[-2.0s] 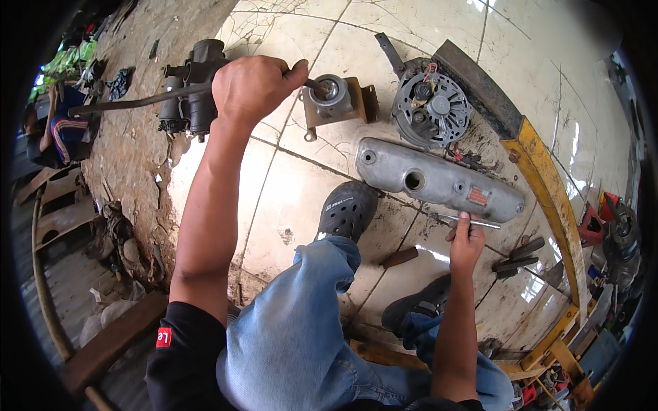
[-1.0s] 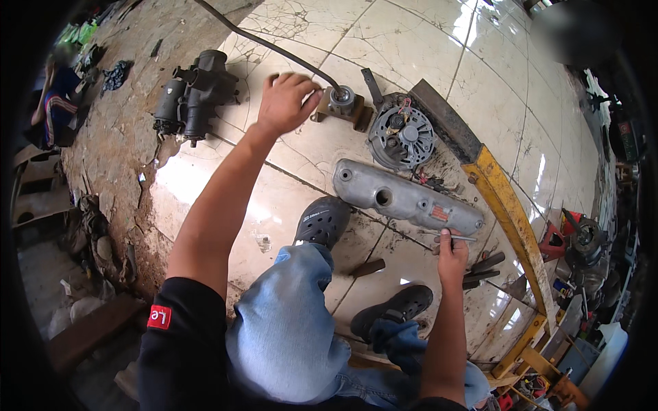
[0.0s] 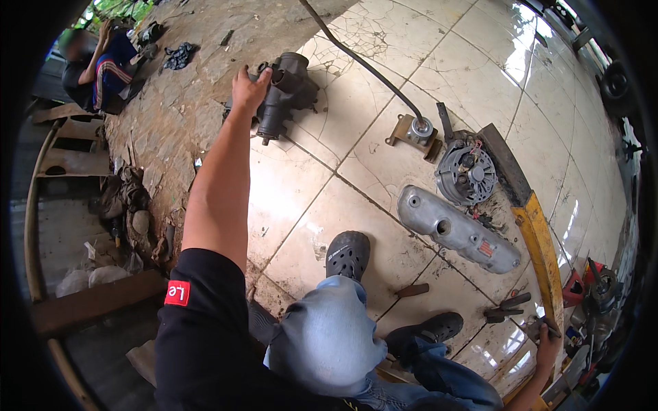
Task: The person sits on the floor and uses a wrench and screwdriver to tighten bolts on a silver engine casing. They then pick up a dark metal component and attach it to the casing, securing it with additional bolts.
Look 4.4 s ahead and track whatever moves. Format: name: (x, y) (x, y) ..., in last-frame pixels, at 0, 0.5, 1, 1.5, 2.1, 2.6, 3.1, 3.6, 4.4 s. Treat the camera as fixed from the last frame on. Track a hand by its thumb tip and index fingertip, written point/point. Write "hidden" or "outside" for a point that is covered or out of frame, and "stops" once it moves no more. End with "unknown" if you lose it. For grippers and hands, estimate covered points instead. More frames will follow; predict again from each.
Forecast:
dark metal steering gearbox: (285, 92) (285, 96) (296, 114) (309, 183) (316, 200) (325, 199) (323, 198) (318, 189) (331, 204)
small brush with silver metal handle: (548, 327) (555, 318) (559, 309) (556, 303) (561, 305) (565, 308) (563, 306) (564, 299) (564, 309)
left hand: (268, 71)/(244, 68) (271, 83)/(263, 74) (296, 137)/(291, 121) (302, 198)/(298, 181) (323, 193)/(313, 173) (318, 199)/(318, 171) (316, 193)/(310, 171) (317, 178)/(317, 156) (363, 259)/(359, 247)
right hand: (546, 324)/(546, 319) (553, 316)/(551, 314) (555, 307)/(554, 304) (554, 302)/(553, 298) (556, 302)/(555, 297) (560, 304)/(560, 298) (557, 303)/(557, 297) (560, 298)/(561, 290) (558, 304)/(558, 299)

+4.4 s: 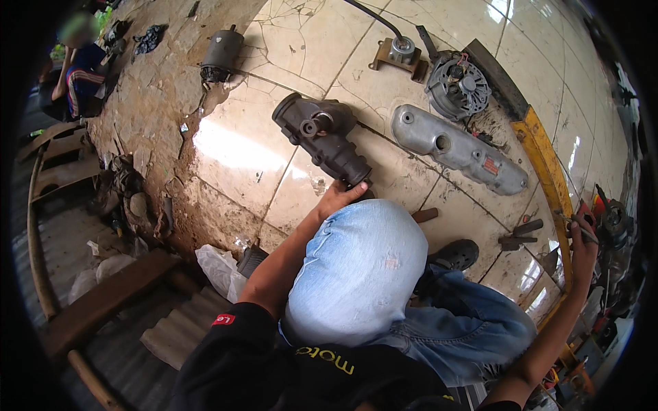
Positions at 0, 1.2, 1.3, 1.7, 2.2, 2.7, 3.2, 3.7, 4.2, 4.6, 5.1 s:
dark metal steering gearbox: (323, 134) (355, 155) (361, 156) (400, 169) (420, 192) (421, 202) (421, 186) stops
small brush with silver metal handle: (583, 229) (357, 179) (365, 182) (422, 186) (513, 195) (428, 204) (455, 197) (473, 203) (461, 197) (458, 192) (479, 208)
left hand: (364, 185)/(359, 175) (312, 163)/(310, 162) (318, 161)/(316, 159) (365, 151)/(359, 146) (405, 70)/(396, 46) (432, 187)/(433, 157) (459, 145)/(457, 109) (457, 137)/(454, 96) (466, 136)/(459, 97) (468, 135)/(460, 96) (439, 157)/(436, 124)
right hand: (576, 223)/(574, 219) (355, 183)/(366, 163) (362, 184)/(374, 165) (412, 188)/(430, 177) (516, 187)/(505, 197) (428, 200)/(422, 197) (454, 190)/(449, 189) (468, 194)/(463, 195) (454, 194)/(451, 194) (457, 188)/(453, 193) (467, 201)/(463, 204)

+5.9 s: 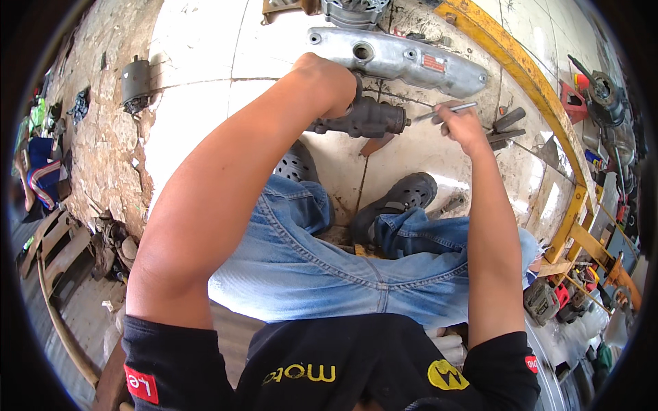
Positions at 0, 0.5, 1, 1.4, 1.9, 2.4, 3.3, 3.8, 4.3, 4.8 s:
small brush with silver metal handle: (444, 112) (413, 107) (434, 84) (432, 87) (414, 110) (439, 93) (421, 94) (443, 92) (417, 103) (431, 88)
left hand: (343, 110)/(323, 105) (342, 100)/(329, 90) (341, 108)/(326, 99) (343, 102)/(331, 96) (341, 105)/(333, 95) (343, 105)/(337, 94) (339, 104)/(332, 95) (342, 107)/(337, 97) stops
right hand: (430, 108)/(428, 112) (406, 105)/(407, 109) (418, 87)/(418, 91) (416, 92)/(418, 95) (410, 102)/(408, 105) (426, 89)/(428, 92) (414, 91)/(413, 97) (427, 91)/(427, 96) (414, 98)/(415, 103) (421, 86)/(425, 91)

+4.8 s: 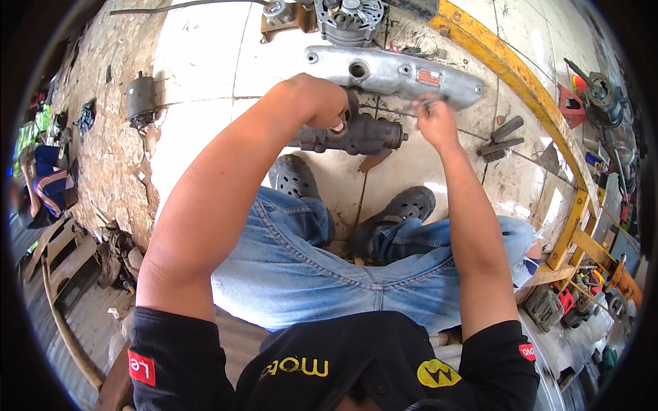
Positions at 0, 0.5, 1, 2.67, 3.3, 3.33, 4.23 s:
dark metal steering gearbox: (350, 133) (347, 133) (344, 135) (333, 134) (330, 140) (329, 140) (335, 151)
small brush with silver metal handle: (424, 103) (419, 106) (403, 101) (423, 148) stops
silver engine valve cover: (396, 75) (396, 75) (396, 75) (392, 76) (392, 96) (392, 96) (388, 102)
left hand: (337, 129)/(331, 118) (336, 129)/(325, 119) (344, 124)/(322, 122) (339, 175)/(324, 186) (336, 192)/(314, 197) (337, 192)/(314, 197) (340, 219)/(320, 205)
right hand: (413, 102)/(417, 106) (408, 106)/(408, 110) (392, 99)/(391, 109) (401, 94)/(397, 53) (354, 101)/(365, 98) (352, 101)/(363, 102) (362, 107)/(367, 117)

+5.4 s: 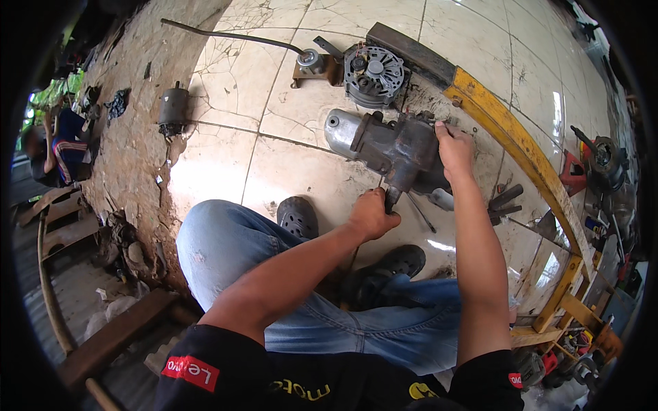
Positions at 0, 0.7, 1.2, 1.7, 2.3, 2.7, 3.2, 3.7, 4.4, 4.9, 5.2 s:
dark metal steering gearbox: (406, 149) (402, 158) (397, 155) (399, 161) (400, 155) (406, 146) (408, 144) (415, 143) (408, 144) stops
small brush with silver metal handle: (421, 212) (421, 212) (421, 212) (421, 212) (421, 212) (421, 212) (421, 212) (421, 212) (428, 224) (508, 192) (479, 180)
left hand: (396, 214)/(381, 203) (380, 218)/(366, 204) (377, 211)/(363, 199) (375, 215)/(364, 202) (380, 213)/(371, 202) (391, 199)/(378, 191) (395, 193)/(384, 184) (393, 189)/(383, 182) (386, 197)/(377, 185) (391, 192)/(382, 181) (391, 194)/(379, 184)
right hand: (438, 121)/(437, 126) (465, 188)/(464, 187) (442, 198)/(440, 195) (458, 192)/(452, 195) (463, 179)/(458, 184) (465, 170)/(459, 176) (468, 173)/(460, 178) (457, 186)/(452, 185) (425, 216)/(429, 214) (493, 188)/(491, 187) (464, 180)/(464, 181)

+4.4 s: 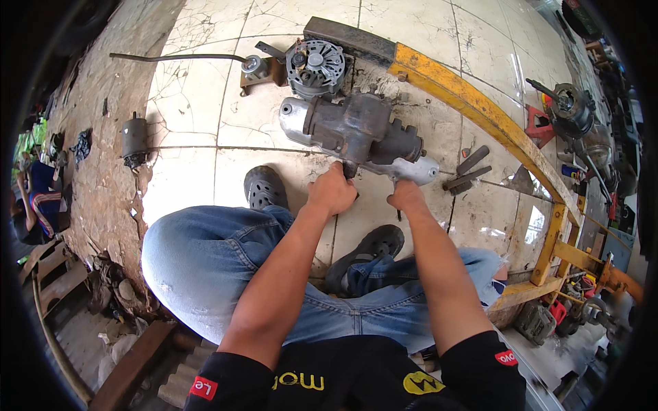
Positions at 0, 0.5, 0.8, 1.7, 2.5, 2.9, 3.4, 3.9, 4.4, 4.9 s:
small brush with silver metal handle: (398, 200) (467, 150) (436, 145) (424, 132) (434, 113) (454, 102) (413, 132) (420, 113) (448, 99) (434, 99)
right hand: (395, 194)/(399, 191) (453, 150)/(452, 150) (423, 149)/(424, 151) (420, 126)/(420, 131) (423, 119)/(423, 119) (435, 106)/(436, 105) (408, 125)/(407, 128) (409, 114)/(409, 119) (425, 100)/(424, 106) (412, 101)/(412, 110)

